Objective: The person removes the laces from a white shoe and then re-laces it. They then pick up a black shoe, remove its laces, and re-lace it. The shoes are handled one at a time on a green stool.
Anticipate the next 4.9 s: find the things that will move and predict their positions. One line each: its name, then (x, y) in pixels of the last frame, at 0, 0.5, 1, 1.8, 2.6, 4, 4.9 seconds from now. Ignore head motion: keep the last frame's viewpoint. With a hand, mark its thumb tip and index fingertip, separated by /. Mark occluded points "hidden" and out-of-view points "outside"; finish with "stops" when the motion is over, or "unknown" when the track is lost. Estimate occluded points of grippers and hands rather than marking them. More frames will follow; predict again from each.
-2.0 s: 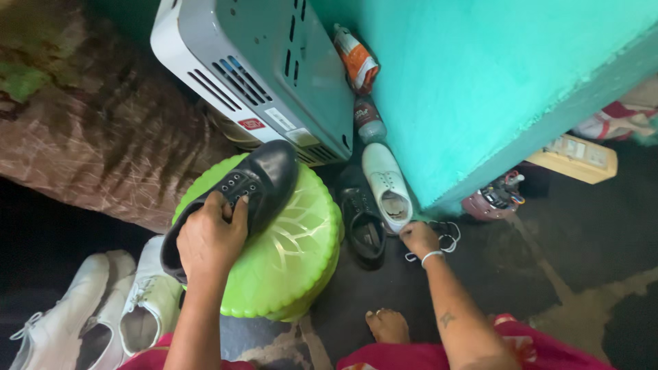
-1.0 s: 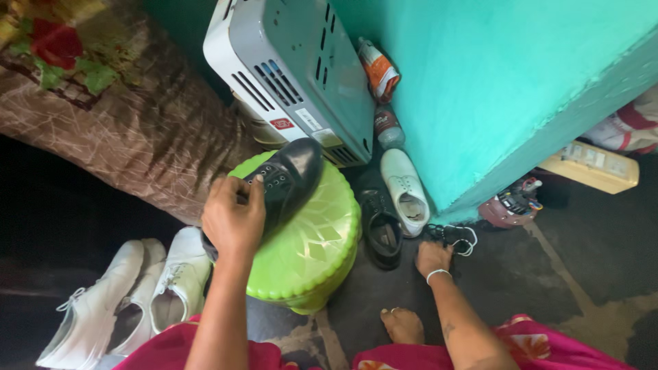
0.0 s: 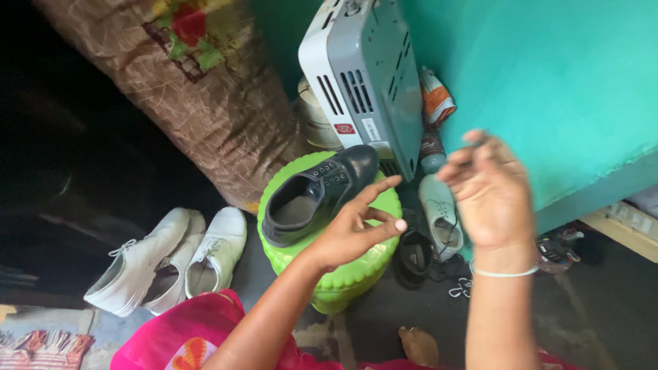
black shoelace: (437, 211) (449, 178) (437, 205) (426, 174) (367, 208) (447, 207) (368, 212)
left hand: (401, 229)/(397, 182) (317, 196)/(323, 206) (276, 177)/(272, 175) (314, 192)/(315, 190) (348, 196)/(347, 182) (422, 297)/(423, 291) (327, 172)/(324, 173)

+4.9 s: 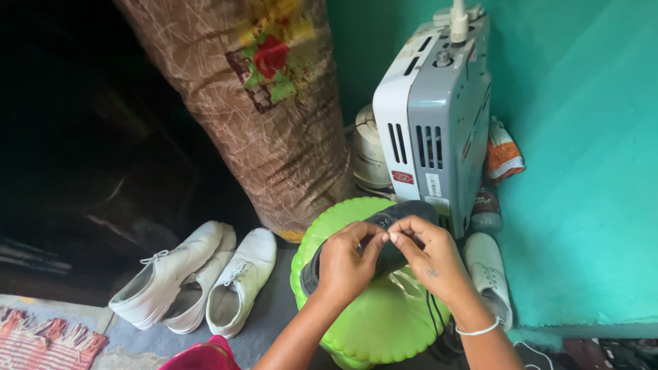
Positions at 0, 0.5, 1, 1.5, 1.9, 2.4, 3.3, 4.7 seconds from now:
black leather shoe: (377, 232) (381, 244) (374, 246) (379, 247) (379, 251) (380, 250) (378, 247) (383, 255)
black shoelace: (432, 303) (441, 298) (439, 300) (442, 299) (446, 301) (448, 302) (410, 242) (405, 249)
left hand: (383, 237)/(379, 235) (363, 238)/(366, 236) (379, 254)/(383, 245) (387, 251)/(391, 238) (391, 258)/(396, 245) (391, 255)/(393, 247) (383, 247)/(386, 239) (397, 252)/(396, 238)
right hand: (392, 236)/(390, 233) (438, 218)/(434, 219) (417, 227)/(412, 231) (410, 230)/(407, 234) (409, 237)/(409, 240) (410, 244)/(411, 248) (413, 246)/(411, 248) (407, 253)/(408, 248)

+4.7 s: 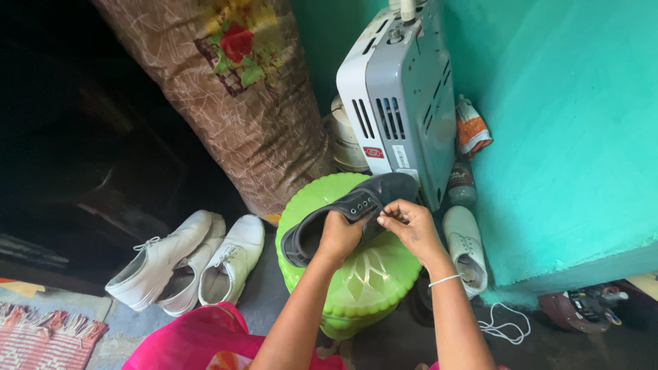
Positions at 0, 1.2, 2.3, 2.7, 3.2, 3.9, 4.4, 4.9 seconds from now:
black leather shoe: (353, 214) (343, 214) (318, 209) (318, 209) (318, 209) (320, 215) (336, 211) (340, 211)
black shoelace: (378, 214) (191, 208) (322, 241) (338, 261) (268, 227) (251, 241) (352, 269) (361, 270)
left hand: (370, 215)/(369, 203) (17, 244)/(14, 232) (334, 245)/(332, 236) (346, 237)/(351, 214) (210, 177)/(222, 173) (220, 205)/(232, 196) (357, 220)/(359, 214) (355, 217)/(355, 219)
right hand: (381, 218)/(382, 214) (398, 204)/(385, 188) (348, 238)/(341, 214) (370, 230)/(360, 225) (299, 251)/(297, 244) (338, 216)/(363, 204) (374, 224)/(376, 209) (382, 234)/(379, 214)

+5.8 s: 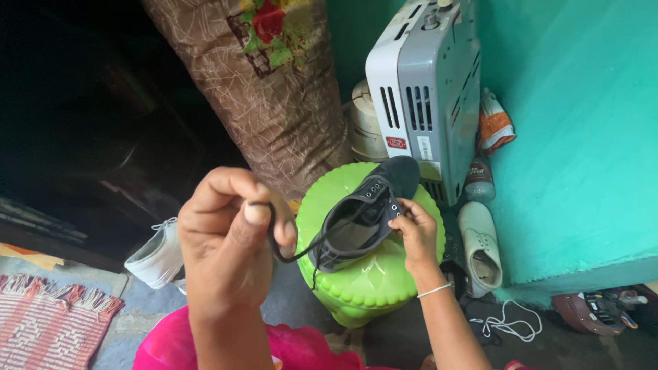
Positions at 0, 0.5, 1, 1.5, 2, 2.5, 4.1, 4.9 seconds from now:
black leather shoe: (368, 211) (373, 201) (374, 194) (373, 193) (375, 193) (376, 191) (372, 200) (363, 190)
black shoelace: (300, 253) (383, 247) (384, 252) (383, 254) (385, 252) (380, 212) (508, 215) (429, 222)
left hand: (257, 204)/(261, 191) (381, 214)/(384, 210) (383, 204)/(380, 208) (382, 205)/(380, 205) (385, 211)/(385, 203) (376, 194)/(378, 192) (361, 204)/(363, 183) (366, 186)/(362, 186)
right hand: (393, 221)/(392, 203) (401, 220)/(401, 200) (404, 228)/(404, 202) (404, 226)/(404, 200) (401, 223)/(400, 199) (390, 200)/(387, 192) outside (382, 191)/(383, 187)

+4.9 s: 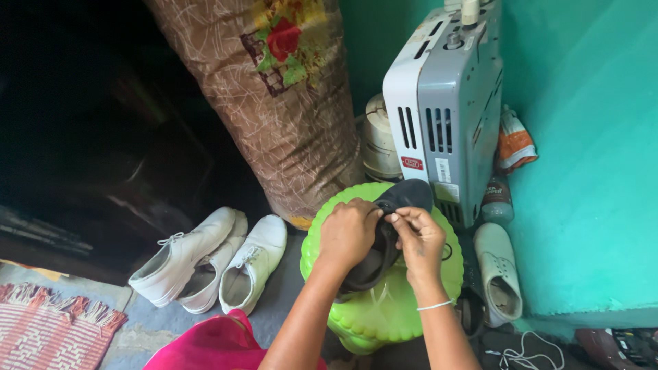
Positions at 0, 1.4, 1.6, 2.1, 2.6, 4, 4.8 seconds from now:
black shoelace: (444, 252) (438, 249) (370, 200) (303, 207) (352, 242) (390, 229) (396, 227)
left hand: (379, 213)/(374, 212) (373, 210)/(371, 208) (355, 180)/(358, 184) (155, 179)/(161, 176) (311, 220)/(312, 209) (391, 239)/(389, 238) (393, 235)/(399, 207)
right hand: (394, 218)/(396, 213) (381, 224)/(389, 215) (405, 217)/(411, 211) (445, 213)/(449, 211) (392, 230)/(406, 224) (395, 243)/(395, 231) (401, 235)/(397, 227)

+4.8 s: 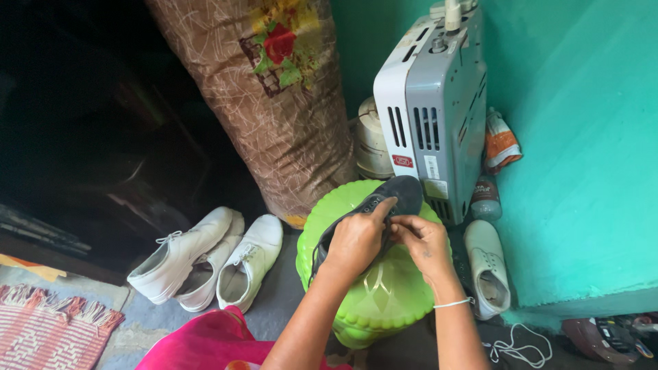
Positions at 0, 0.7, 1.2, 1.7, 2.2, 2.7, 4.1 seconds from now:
black leather shoe: (372, 214) (375, 229) (376, 229) (371, 227) (370, 224) (367, 224) (367, 238)
black shoelace: (389, 220) (431, 217) (490, 230) (399, 242) (371, 218) (368, 210) (323, 192)
left hand: (385, 226)/(391, 200) (356, 211)/(371, 199) (360, 214)/(368, 205) (365, 220)/(366, 207) (362, 205)/(361, 205) (361, 203)/(358, 202) (253, 164)/(261, 165)
right hand: (394, 229)/(390, 222) (496, 204)/(492, 198) outside (406, 222)/(403, 216) (371, 222)/(370, 223) (371, 217)/(373, 220) (426, 208)/(427, 203)

